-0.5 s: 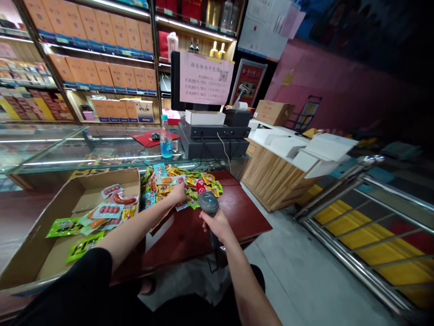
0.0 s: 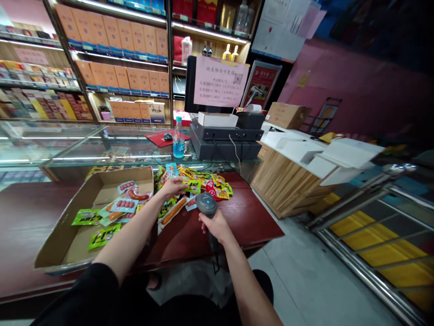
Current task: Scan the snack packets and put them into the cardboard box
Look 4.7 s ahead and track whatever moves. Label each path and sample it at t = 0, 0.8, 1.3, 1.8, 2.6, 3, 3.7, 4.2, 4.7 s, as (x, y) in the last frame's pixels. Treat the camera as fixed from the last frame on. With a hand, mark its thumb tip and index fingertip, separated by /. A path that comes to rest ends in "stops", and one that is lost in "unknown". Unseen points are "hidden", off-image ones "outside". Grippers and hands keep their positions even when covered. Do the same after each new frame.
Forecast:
gray handheld barcode scanner: (207, 206) (207, 206) (194, 203) (202, 203) (234, 210) (233, 210) (215, 204) (200, 200) (198, 203)
small green snack packet: (192, 187) (193, 186) (136, 176) hidden hidden hidden hidden hidden hidden
green and yellow snack packet: hidden hidden hidden hidden (211, 201) (210, 199) (191, 186) (183, 184) (187, 187)
left hand: (191, 186)/(187, 183) (191, 186)/(187, 183) (142, 176)/(139, 174) (166, 179)/(163, 179) (211, 209)/(210, 199) (208, 205)/(211, 199) (192, 183)/(190, 184) (187, 187)/(185, 187) (184, 186)/(182, 187)
right hand: (199, 214)/(201, 219) (199, 214)/(200, 220) (185, 212)/(189, 216) (194, 212)/(197, 216) (226, 216)/(226, 221) (225, 217)/(225, 222) (207, 212)/(209, 217) (192, 209)/(193, 212) (192, 213)/(192, 216)

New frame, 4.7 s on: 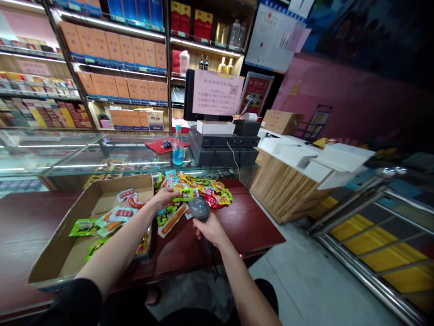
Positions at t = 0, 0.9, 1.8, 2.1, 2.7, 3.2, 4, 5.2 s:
gray handheld barcode scanner: (199, 210) (189, 208) (221, 210) (232, 211) (230, 212) (205, 209) (205, 209) (197, 207)
green and yellow snack packet: (188, 194) (139, 185) hidden hidden hidden hidden hidden hidden
red curved sausage packet: (211, 197) (211, 197) (211, 197) (211, 199) (210, 197) (187, 193) (188, 194) (126, 196)
left hand: (184, 193)/(183, 194) (139, 185)/(137, 183) (202, 194)/(199, 192) (210, 199)/(207, 195) (208, 198)/(205, 196) (184, 194)/(179, 191) (185, 195)/(180, 191) (152, 185)/(148, 184)
right hand: (193, 220)/(193, 223) (181, 219)/(185, 222) (214, 218)/(215, 223) (225, 219)/(226, 224) (222, 220)/(224, 225) (199, 218)/(201, 223) (198, 218)/(200, 223) (190, 218)/(193, 221)

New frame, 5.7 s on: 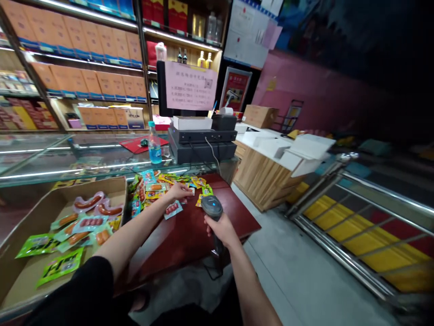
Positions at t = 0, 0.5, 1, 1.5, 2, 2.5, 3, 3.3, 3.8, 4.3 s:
gray handheld barcode scanner: (212, 209) (221, 213) (190, 214) (174, 216) (173, 216) (173, 211) (166, 211) (180, 210) (207, 210) (211, 210)
small yellow snack packet: (201, 201) (204, 202) (176, 196) (161, 193) (162, 193) (141, 185) (116, 210) stops
left hand: (195, 194)/(191, 194) (205, 205)/(199, 202) (176, 199)/(170, 197) (163, 194)/(162, 193) (164, 193)/(161, 194) (142, 187)/(141, 186) (100, 192)/(100, 191) (147, 190)/(146, 189) (183, 197)/(179, 193) (190, 203)/(189, 199)
right hand: (204, 217)/(205, 222) (213, 220)/(214, 226) (184, 225)/(185, 228) (168, 227)/(170, 230) (169, 226)/(170, 230) (164, 223)/(169, 228) (157, 224)/(163, 226) (173, 221)/(176, 225) (200, 218)/(201, 222) (204, 218)/(206, 222)

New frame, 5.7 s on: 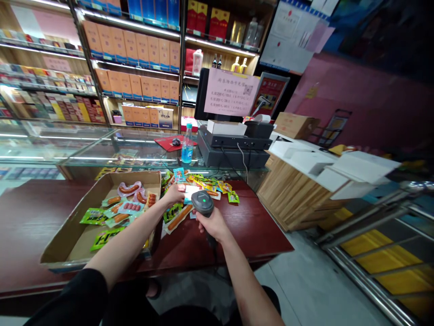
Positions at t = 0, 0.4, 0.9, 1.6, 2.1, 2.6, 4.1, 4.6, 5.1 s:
gray handheld barcode scanner: (203, 205) (199, 204) (194, 207) (235, 215) (233, 215) (229, 214) (211, 213) (202, 211) (228, 216)
light blue mini sausage packet: (191, 191) (168, 181) (134, 201) stops
light blue mini sausage packet: (193, 215) (193, 215) (193, 215) (193, 215) (200, 212) (201, 199) (179, 180) (140, 197) (140, 197)
left hand: (193, 196)/(192, 192) (174, 185)/(171, 181) (145, 183)/(140, 178) (208, 209)/(207, 203) (201, 220)/(203, 211) (205, 192)/(205, 198) (182, 181)/(178, 179) (154, 182)/(151, 180) (199, 186)/(198, 184)
right hand: (195, 214)/(194, 214) (190, 214)/(193, 218) (186, 217)/(189, 221) (227, 222)/(227, 228) (225, 221)/(225, 228) (222, 223)/(223, 228) (203, 223)/(206, 228) (195, 222)/(198, 227) (221, 223)/(222, 229)

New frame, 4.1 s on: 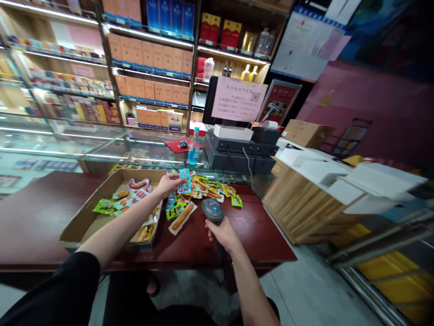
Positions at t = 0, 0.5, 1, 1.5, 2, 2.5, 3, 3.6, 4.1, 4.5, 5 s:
gray handheld barcode scanner: (213, 213) (205, 210) (230, 217) (230, 217) (228, 217) (221, 218) (224, 217) (212, 210) (205, 209) (224, 215) (229, 222)
light blue mini sausage packet: (184, 179) (147, 193) stops
small green snack packet: hidden hidden hidden (192, 191) (207, 197) (212, 193) (212, 196) (177, 178) (162, 190) stops
left hand: (187, 180)/(184, 178) (162, 179)/(159, 178) (203, 187)/(202, 185) (198, 195)/(195, 190) (211, 193)/(209, 191) (211, 193)/(207, 191) (210, 197)/(206, 194) (183, 181)/(177, 178) (168, 181)/(163, 180) (202, 198)/(200, 195) (198, 213)/(198, 209)
right hand: (205, 221)/(207, 226) (197, 220)/(200, 224) (223, 223)/(223, 229) (223, 224)/(224, 229) (221, 224)/(221, 229) (215, 226)/(215, 228) (217, 225)/(217, 228) (203, 218)/(206, 223) (197, 219)/(200, 222) (216, 224)/(217, 227) (221, 229)/(223, 233)

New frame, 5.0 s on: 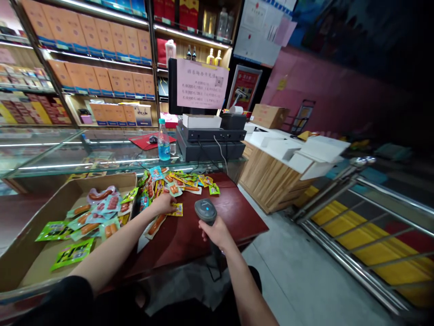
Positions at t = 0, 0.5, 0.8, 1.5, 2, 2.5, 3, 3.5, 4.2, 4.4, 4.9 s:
gray handheld barcode scanner: (206, 213) (204, 212) (202, 213) (199, 214) (194, 210) (183, 209) (204, 210) (207, 212) (201, 211) stops
small yellow snack packet: (176, 209) (177, 204) (183, 200) (184, 200) (161, 189) (111, 202) stops
small green snack packet: hidden hidden hidden hidden hidden hidden hidden (172, 190) (184, 189) (187, 189) (188, 191)
left hand: (176, 210)/(176, 206) (179, 206)/(175, 201) (186, 202)/(180, 196) (186, 204)/(183, 197) (165, 192)/(159, 186) (120, 189)/(116, 185) (176, 197)/(176, 189) (174, 195)/(177, 190) (185, 191)/(181, 186) (186, 192)/(184, 187) (186, 192)/(184, 189)
right hand: (199, 222)/(201, 225) (198, 222)/(200, 224) (197, 222)/(198, 223) (193, 224)/(194, 224) (187, 221)/(190, 223) (176, 220)/(180, 222) (198, 220)/(200, 223) (201, 221)/(203, 224) (195, 222)/(197, 223) stops

